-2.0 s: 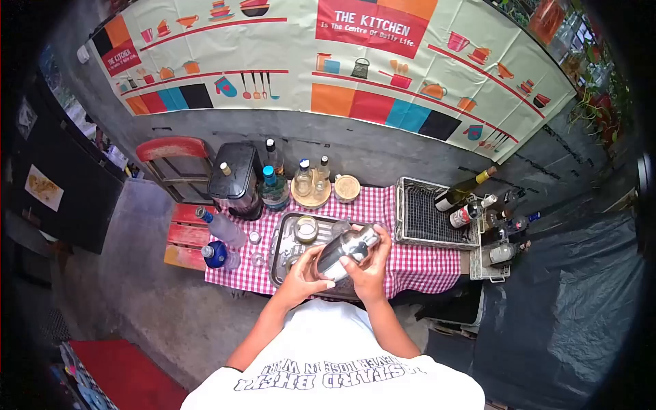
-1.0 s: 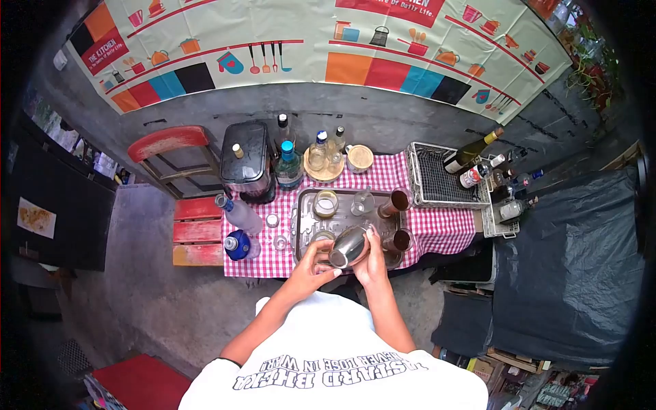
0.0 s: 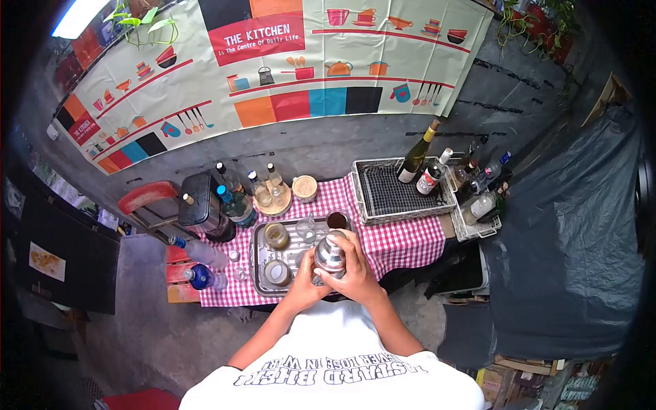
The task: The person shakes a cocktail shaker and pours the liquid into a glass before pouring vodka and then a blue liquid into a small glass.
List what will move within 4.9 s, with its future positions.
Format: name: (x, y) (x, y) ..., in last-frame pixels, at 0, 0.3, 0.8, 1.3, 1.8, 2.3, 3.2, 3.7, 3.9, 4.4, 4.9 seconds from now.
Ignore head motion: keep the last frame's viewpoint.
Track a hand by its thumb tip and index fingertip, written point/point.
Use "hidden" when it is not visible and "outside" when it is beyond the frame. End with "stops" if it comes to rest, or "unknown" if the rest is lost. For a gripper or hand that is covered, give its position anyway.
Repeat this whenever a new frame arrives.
steel cocktail shaker: (330, 257) (346, 251) (337, 248) (306, 257) (268, 251) (226, 280) (291, 259) (338, 260) (348, 257) (343, 239) (288, 259)
small steel shaker cap: (333, 242) (353, 232) (331, 229) (309, 226) (288, 223) (220, 270) hidden hidden hidden (361, 213) (288, 244)
left hand: (335, 285)/(323, 247) (346, 283)/(328, 246) (336, 272)/(324, 245) (302, 283)/(291, 254) (269, 287)/(252, 249) (242, 303)/(231, 267) (277, 289)/(269, 254) (333, 281)/(327, 253) (344, 278)/(338, 251) (340, 272)/(326, 237) (298, 286)/(283, 247)
right hand: (319, 273)/(332, 237) (338, 264)/(356, 224) (350, 232)/(337, 233) (324, 241)/(309, 243) (269, 243)/(294, 213) (215, 295)/(213, 266) (313, 244)/(318, 232) (357, 246)/(343, 246) (364, 244)/(353, 242) (342, 240)/(364, 202) (280, 279)/(283, 241)

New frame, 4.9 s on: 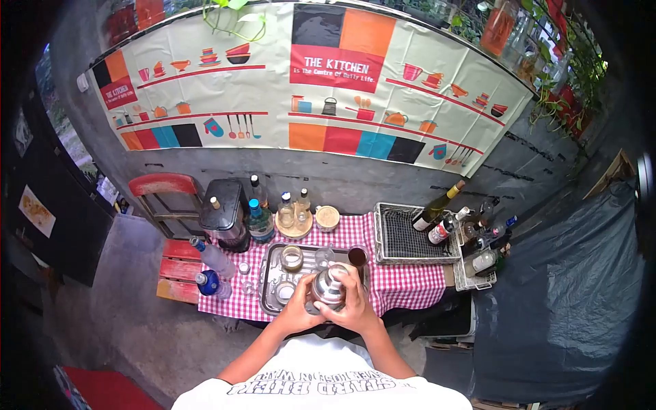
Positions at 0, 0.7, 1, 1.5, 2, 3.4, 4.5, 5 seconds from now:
steel cocktail shaker: (329, 287) (289, 276) (294, 285) (314, 283) (366, 267) (317, 271) (298, 270) (335, 279)
small steel shaker cap: (336, 275) (314, 256) (331, 254) (359, 251) (387, 247) (337, 255) (323, 249) (346, 267)
left hand: (331, 312)/(322, 275) (288, 301)/(273, 266) (288, 308)/(281, 277) (310, 304)/(302, 276) (356, 298)/(343, 264) (317, 296)/(300, 265) (291, 301)/(277, 269) (333, 303)/(317, 274)
right hand: (319, 305)/(335, 271) (303, 273)/(322, 251) (314, 280)/(312, 270) (334, 277)/(334, 266) (369, 275)/(394, 240) (335, 268)/(338, 250) (310, 270)/(331, 243) (328, 299)/(347, 262)

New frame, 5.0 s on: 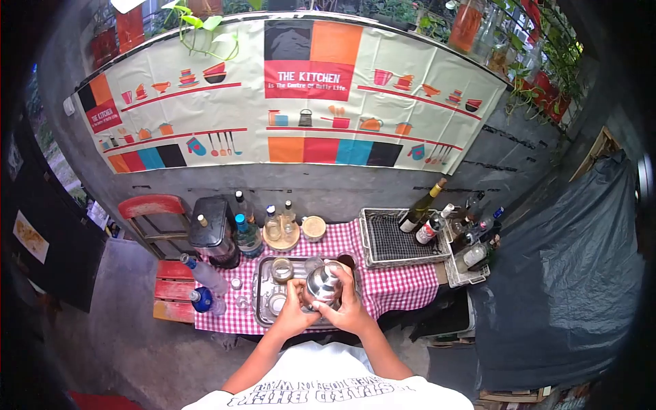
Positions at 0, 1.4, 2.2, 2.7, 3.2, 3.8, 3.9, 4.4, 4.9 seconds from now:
steel cocktail shaker: (323, 285) (308, 286) (303, 283) (318, 285) (380, 279) (352, 280) (331, 283) (275, 282) (268, 279)
small steel shaker cap: (331, 272) hidden (322, 267) (329, 277) (406, 268) hidden hidden hidden (286, 254)
left hand: (323, 309)/(305, 282) (305, 304)/(295, 285) (285, 314)/(281, 285) (303, 308)/(301, 275) (365, 302)/(364, 272) (355, 298)/(346, 274) (335, 301)/(322, 278) (281, 310)/(260, 283) (263, 313)/(248, 282)
right hand: (317, 305)/(331, 267) (321, 275)/(302, 276) (297, 290)/(327, 261) (303, 302)/(325, 276) (392, 285)/(411, 266) (366, 270)/(351, 268) (343, 268)/(325, 273) (284, 265)/(286, 250) (265, 289)/(294, 248)

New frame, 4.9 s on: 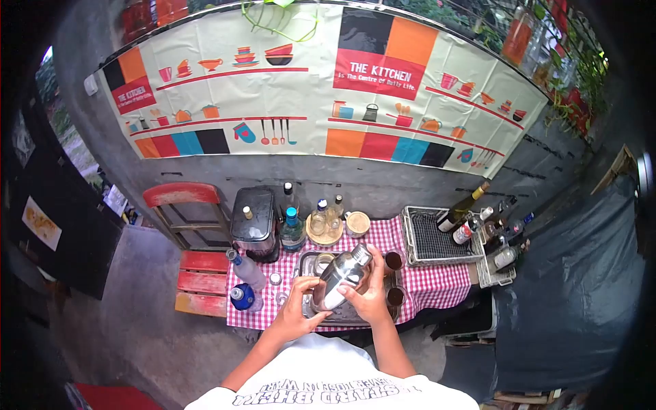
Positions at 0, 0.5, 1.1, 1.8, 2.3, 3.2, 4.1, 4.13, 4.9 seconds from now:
steel cocktail shaker: (340, 279) (369, 277) (426, 277) (381, 280) (347, 274) (339, 299) (409, 284) stops
small steel shaker cap: (362, 253) (383, 270) (440, 272) (396, 258) (357, 245) (350, 294) (434, 260) (434, 259) (421, 275)
left hand: (328, 315)/(318, 283) (353, 303)/(346, 267) (419, 296)/(420, 267) (390, 302)/(372, 279) (355, 307)/(330, 280) (328, 319)/(337, 280) (413, 306)/(405, 265) (414, 305)/(406, 265) (419, 298)/(404, 265)
right hand: (340, 290)/(368, 247) (354, 297)/(384, 270) (443, 281)/(448, 268) (387, 262)/(374, 261) (347, 274)/(357, 237) (345, 306)/(349, 285) (436, 276)/(434, 257) (436, 274)/(436, 255) (421, 278)/(426, 269)

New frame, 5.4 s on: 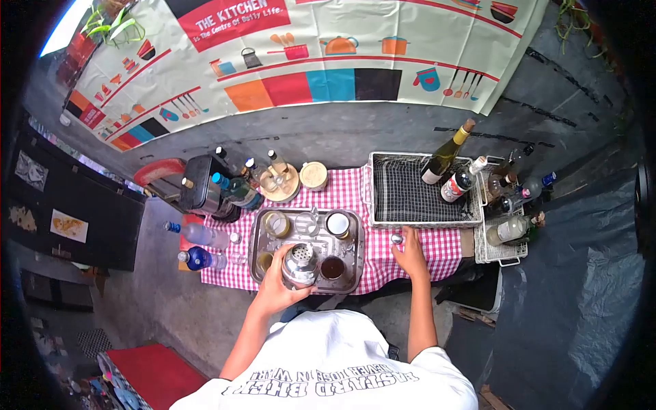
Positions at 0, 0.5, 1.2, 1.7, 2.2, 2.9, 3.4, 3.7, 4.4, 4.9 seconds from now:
steel cocktail shaker: (299, 266) (294, 270) (281, 282) (291, 283) (297, 284) (298, 281) (298, 280) (298, 278) (292, 282) (279, 288)
left hand: (314, 290)/(294, 246) (309, 296)/(292, 250) (249, 280)/(255, 262) (245, 282)/(246, 267) (251, 283)/(252, 266) stops
right hand: (393, 247)/(404, 229) (289, 297)/(301, 254) (273, 294)/(290, 264) (283, 291)/(294, 258) (288, 292)/(301, 261) (286, 285)/(299, 256) (286, 286)/(301, 256) (287, 285)/(299, 254) (283, 291)/(291, 254) (273, 298)/(278, 256)

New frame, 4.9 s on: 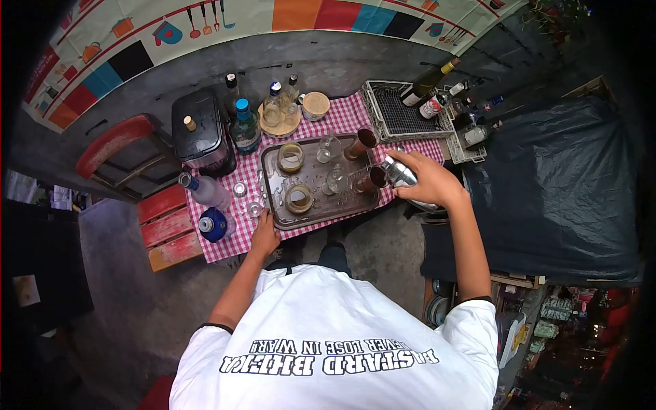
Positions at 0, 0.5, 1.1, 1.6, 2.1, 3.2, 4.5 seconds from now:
steel cocktail shaker: (406, 178) (409, 174) (399, 175) (364, 186) (348, 184) (352, 176) (381, 165)
left hand: (276, 233)/(271, 213) (276, 234)/(271, 213) (276, 232)/(271, 214) (277, 232)/(272, 215) (278, 231)/(272, 214) (278, 230)/(271, 212) (384, 193)/(358, 152)
right hand: (402, 192)/(392, 152) (407, 188)/(395, 149) (395, 190)/(383, 151) (357, 197)/(349, 169) (340, 196)/(336, 172) (351, 194)/(337, 173) (400, 186)/(400, 134)

